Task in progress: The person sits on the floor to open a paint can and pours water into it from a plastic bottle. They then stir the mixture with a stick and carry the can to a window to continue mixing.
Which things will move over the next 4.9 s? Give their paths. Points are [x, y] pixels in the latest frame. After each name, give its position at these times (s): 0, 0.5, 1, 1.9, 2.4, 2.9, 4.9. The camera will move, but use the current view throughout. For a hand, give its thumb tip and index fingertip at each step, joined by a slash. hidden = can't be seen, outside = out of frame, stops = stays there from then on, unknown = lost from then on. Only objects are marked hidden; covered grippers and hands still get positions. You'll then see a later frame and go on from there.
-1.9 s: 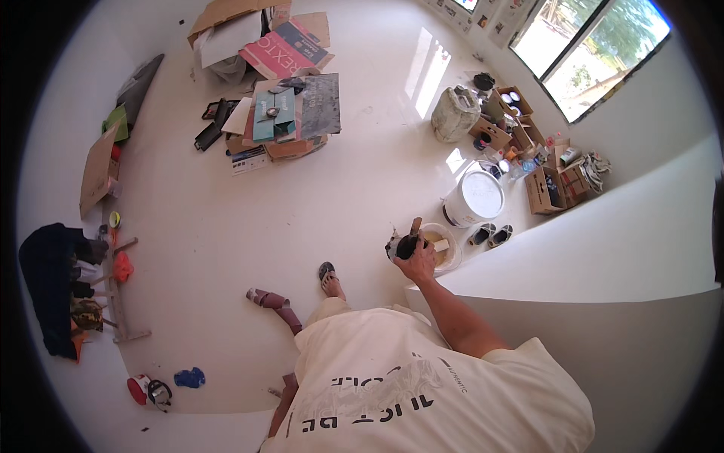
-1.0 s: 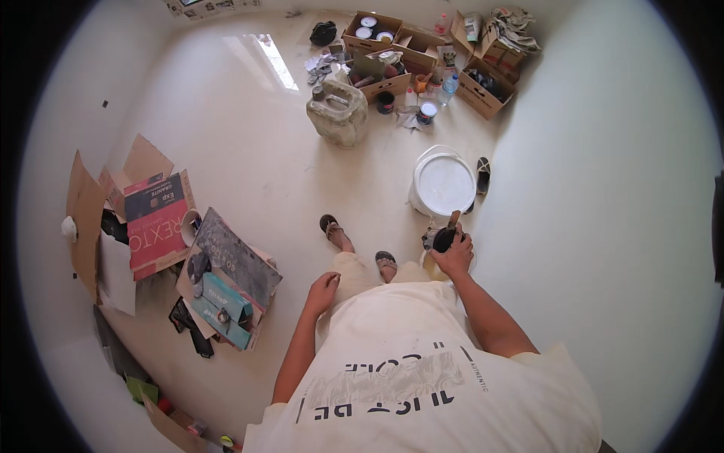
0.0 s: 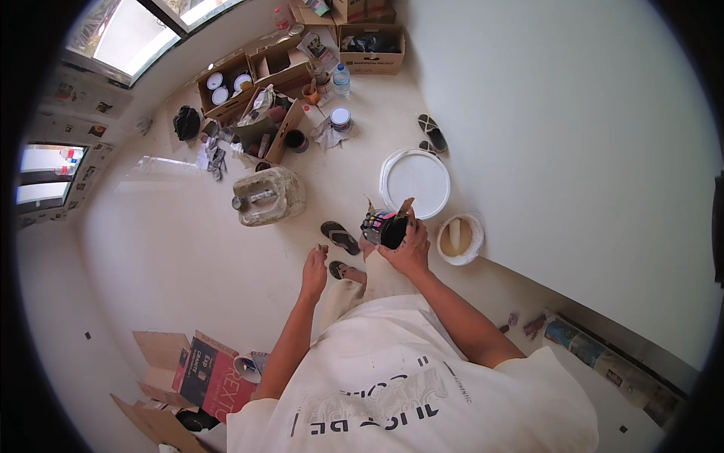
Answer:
blue-labelled open paint can: [385, 229] [437, 275] [408, 313] [342, 360] [374, 357] [451, 301] [323, 161]
wooden-handled stirring stick: [404, 210] [456, 273] [427, 326] [350, 378] [382, 376] [473, 314] [319, 170]
white lidded bucket: [414, 185] [414, 185] [414, 186] [415, 232] [414, 252] [396, 261] [396, 261]
left hand: [319, 246]/[328, 248] [371, 183]/[360, 190] [411, 194]/[407, 199] [418, 224]/[413, 228] [422, 249]/[411, 254] [359, 251]/[354, 249] [339, 151]/[340, 153]
right hand: [381, 250]/[414, 210] [429, 285]/[462, 274] [397, 316]/[429, 327] [336, 358]/[349, 381] [367, 355]/[381, 379] [440, 304]/[472, 317] [338, 159]/[315, 168]

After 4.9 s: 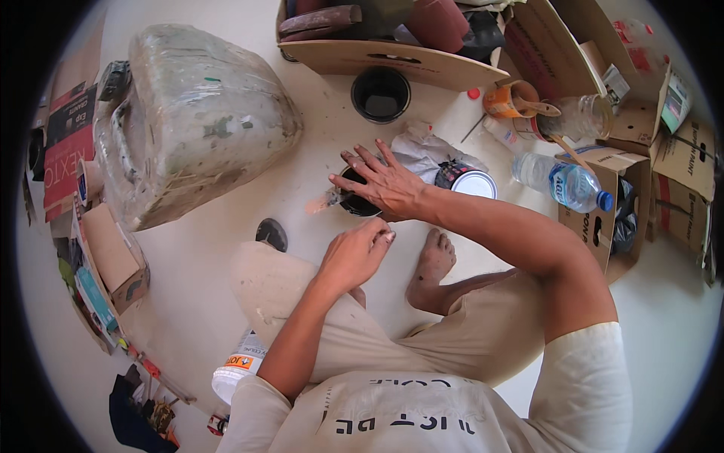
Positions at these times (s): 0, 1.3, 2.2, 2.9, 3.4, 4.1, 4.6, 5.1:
blue-labelled open paint can: [358, 195] [358, 195] [358, 195] [358, 195] [358, 195] [358, 195] [381, 202] [456, 196]
wooden-handled stirring stick: [324, 203] [324, 203] [324, 203] [324, 203] [324, 203] [324, 203] [324, 209] [450, 172]
black-labelled paint can: [464, 182] [465, 190] [460, 186] [468, 194] [464, 185] [495, 199] [508, 232] [509, 239]
round white paint can lid: [474, 188] [473, 188] [470, 184] [476, 192] [422, 132] [432, 137] stops
left hand: [387, 239]/[383, 236] [464, 209]/[492, 175] [463, 207]/[491, 174] [475, 208]/[487, 166] [419, 109]/[439, 118] [358, 223]/[352, 218] [355, 225]/[358, 211] [439, 202]/[422, 180]
right hand: [375, 215]/[333, 176] [441, 201]/[480, 174] [441, 198]/[480, 172] [440, 200]/[482, 173] [440, 204]/[474, 170] [463, 225]/[501, 198] [482, 251]/[514, 235] [481, 267]/[508, 234]

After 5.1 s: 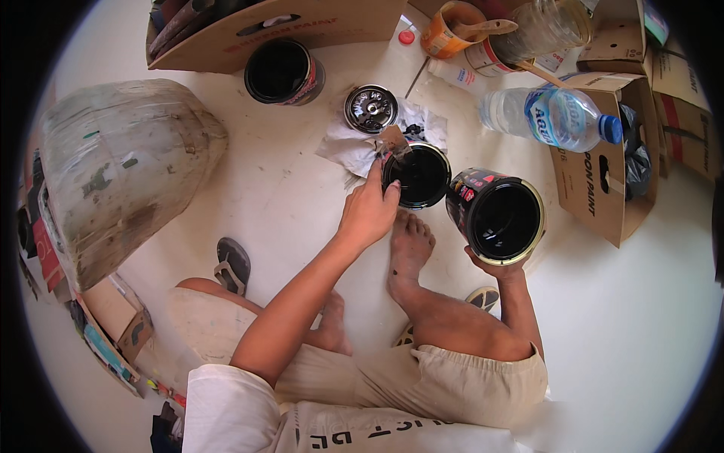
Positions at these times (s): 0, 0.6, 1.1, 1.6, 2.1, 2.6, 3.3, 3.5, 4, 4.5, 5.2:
black-labelled paint can: [496, 213] [461, 217] [435, 212] [431, 211] [430, 211] [451, 222] [500, 187] [485, 157] [470, 140] stops
round white paint can lid: [371, 109] [371, 109] [371, 109] [371, 109] [371, 109] [371, 109] [371, 109] [371, 109] [371, 109] [366, 110] [500, 130]
left hand: [396, 185]/[374, 164] [330, 216]/[332, 196] [341, 212]/[337, 193] [341, 217]/[336, 199] [343, 218]/[338, 200] [343, 218]/[338, 201] [334, 209]/[332, 196] [331, 196]/[333, 183] [380, 157]/[384, 137] [341, 117]/[333, 121] [462, 159]/[471, 152]
right hand: [466, 254]/[494, 205] [468, 250]/[495, 183] [461, 245]/[472, 174] [459, 243]/[469, 172] [458, 242]/[471, 169] [458, 248]/[502, 190] [464, 209]/[517, 189] [449, 180]/[502, 156] [437, 167]/[474, 133] [508, 146]/[562, 142] [500, 124]/[556, 114]

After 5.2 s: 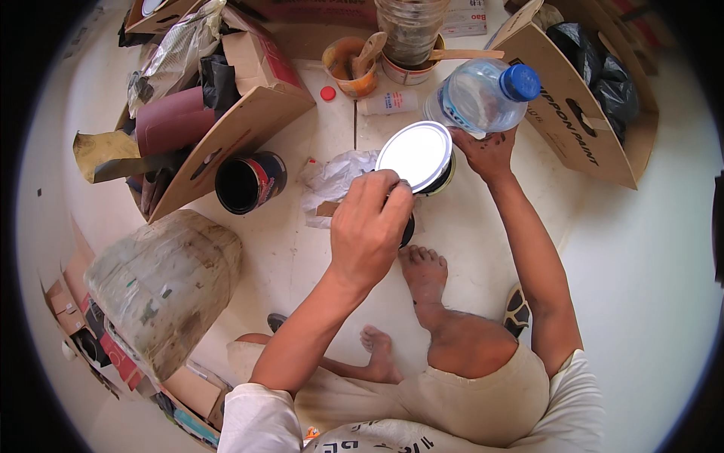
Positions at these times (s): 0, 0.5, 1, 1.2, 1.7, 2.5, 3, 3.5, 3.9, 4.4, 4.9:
round white paint can lid: [414, 157] [432, 174] [425, 163] [422, 161] [413, 165] stops
clear plastic water bottle: [477, 97] [477, 96] [478, 97] [479, 97] [537, 142] [447, 260] stops
blue bottle cap: [520, 83] [519, 81] [520, 81] [521, 81] [582, 149] [304, 282] [313, 284] [316, 282] [321, 279] [323, 274] [326, 271]
left hand: [399, 199]/[396, 194] [416, 199]/[412, 184] [438, 201]/[438, 154] [433, 195]/[431, 155] [508, 198]/[501, 125] [360, 266]/[347, 260] [359, 266]/[350, 261] [360, 268]/[351, 263] [360, 267]/[352, 261] [356, 265]/[351, 254] [357, 264]/[350, 250]
right hand: [440, 132]/[496, 85] [446, 133]/[482, 85] [448, 130]/[479, 87] [446, 132]/[478, 89] [493, 157]/[518, 112] [450, 292]/[457, 246] [447, 289]/[455, 247] [447, 291]/[457, 251] stops

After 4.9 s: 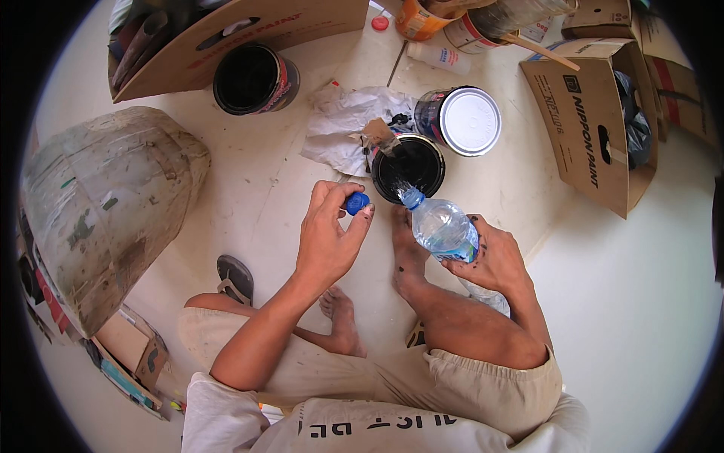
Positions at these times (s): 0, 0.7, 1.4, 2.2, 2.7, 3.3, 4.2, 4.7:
blue-labelled open paint can: [406, 168] [406, 168] [406, 168] [406, 168] [383, 179] [458, 124] hidden hidden
wooden-handled stirring stick: [381, 137] [381, 137] [381, 137] [381, 137] [396, 143] hidden hidden hidden
clear plastic water bottle: [442, 228] [442, 228] [492, 237] [575, 92] stops
blue bottle cap: [356, 204] [378, 205] [484, 229] [627, 97] [627, 97] [627, 97] hidden hidden
left hand: [367, 209]/[359, 192] [385, 214]/[380, 191] [458, 249]/[488, 211] [355, 183]/[357, 169] [355, 169]/[351, 144] [456, 235]/[368, 116] unknown
right hand: [448, 264]/[463, 226] [447, 265]/[462, 223] [474, 258]/[497, 210] [457, 178]/[532, 140] [401, 213]/[406, 136] unknown

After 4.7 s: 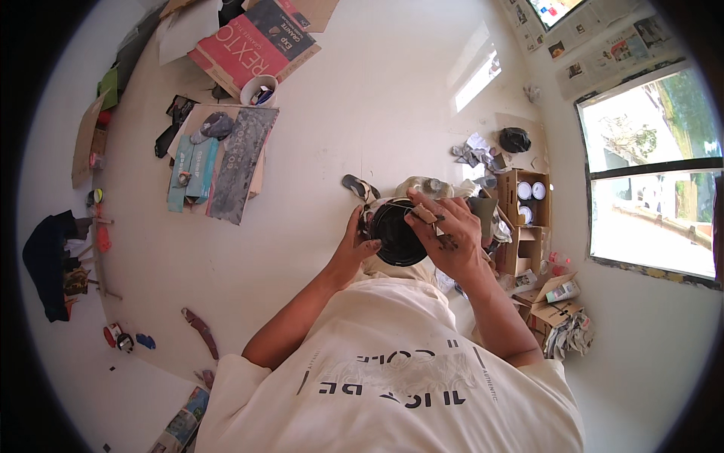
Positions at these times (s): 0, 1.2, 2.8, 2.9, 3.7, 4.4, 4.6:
blue-labelled open paint can: [395, 231] [432, 158] [394, 167] [393, 168] [393, 165] [390, 159] [384, 167]
wooden-handled stirring stick: [422, 213] [470, 132] [407, 144] [407, 147] [416, 129] [433, 148] [437, 152]
left hand: [380, 240]/[361, 210] [424, 141]/[430, 142] [393, 144]/[405, 153] [392, 145]/[405, 154] [390, 138]/[405, 148] [385, 132]/[405, 141] [377, 143]/[405, 144]
right hand: [411, 222]/[411, 204] [460, 135]/[468, 130] [405, 154]/[410, 154] [404, 160]/[408, 160] [413, 139]/[417, 143] [433, 156]/[434, 164] [429, 159]/[430, 165]

